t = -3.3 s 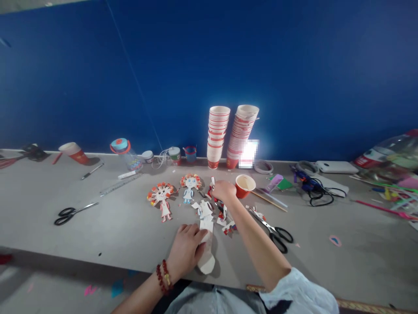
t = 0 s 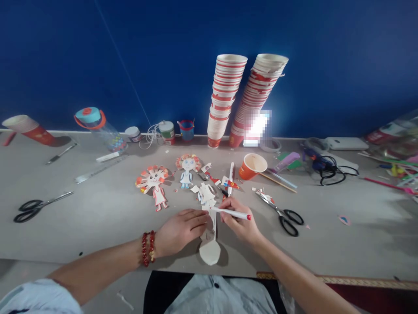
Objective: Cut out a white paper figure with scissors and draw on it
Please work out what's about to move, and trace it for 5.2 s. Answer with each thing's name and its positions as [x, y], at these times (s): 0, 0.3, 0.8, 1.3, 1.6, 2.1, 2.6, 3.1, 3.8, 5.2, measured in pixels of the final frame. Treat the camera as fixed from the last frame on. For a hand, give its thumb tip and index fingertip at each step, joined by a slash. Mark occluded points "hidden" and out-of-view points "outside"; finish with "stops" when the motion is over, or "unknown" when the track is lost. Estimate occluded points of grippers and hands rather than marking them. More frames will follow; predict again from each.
white marker with red end: [232, 213] [232, 213] [231, 215] [230, 215] [231, 216] [231, 216] [231, 216] [232, 217] [233, 218] [235, 221]
right hand: [223, 212]/[220, 211] [222, 211]/[221, 215] [221, 212]/[220, 215] [221, 212]/[219, 214] [220, 212]/[219, 215] [220, 212]/[219, 214] [222, 213]/[220, 216] [223, 215]/[221, 219] [224, 215]/[223, 220] [225, 221]/[226, 226]

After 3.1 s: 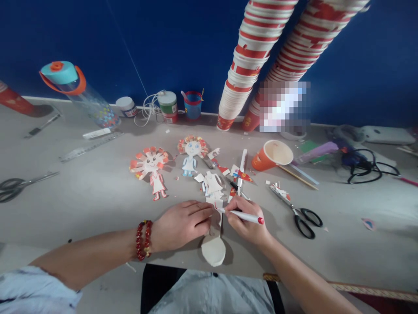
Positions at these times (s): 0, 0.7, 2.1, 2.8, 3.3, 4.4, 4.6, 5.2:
white marker with red end: [242, 215] [244, 217] [246, 221] stops
right hand: [231, 212]/[229, 216] [233, 213]/[232, 219] [234, 219]/[234, 225] stops

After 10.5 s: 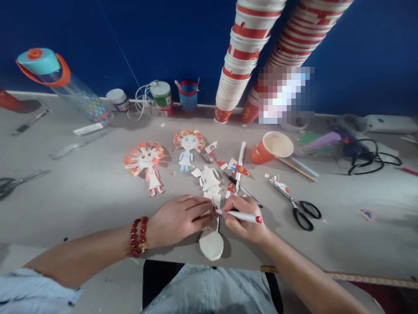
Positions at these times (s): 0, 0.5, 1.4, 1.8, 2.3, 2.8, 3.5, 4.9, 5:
white marker with red end: [240, 215] [240, 217] [240, 221] [241, 222] [243, 222] [239, 226] stops
right hand: [230, 213]/[227, 218] [230, 215]/[228, 220] [230, 220]/[229, 225] [231, 223]/[230, 228] [231, 224]/[232, 229] [226, 225]/[227, 230] stops

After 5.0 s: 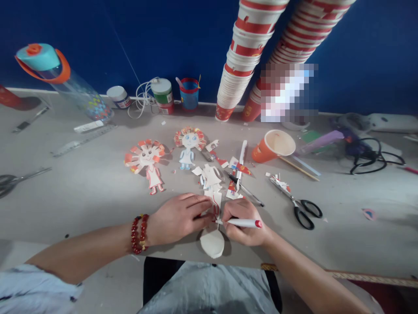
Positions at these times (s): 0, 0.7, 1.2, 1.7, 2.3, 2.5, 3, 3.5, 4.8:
white marker with red end: [239, 222] [240, 223] [238, 225] [237, 226] [237, 227] [244, 222] [243, 211] [241, 201] [226, 197]
right hand: [229, 224]/[229, 228] [229, 224]/[229, 229] [226, 224]/[227, 228] [226, 226]/[228, 231] [226, 226]/[228, 232] [231, 222]/[232, 227] [232, 208]/[229, 212] [226, 200]/[227, 200] [218, 198]/[217, 202]

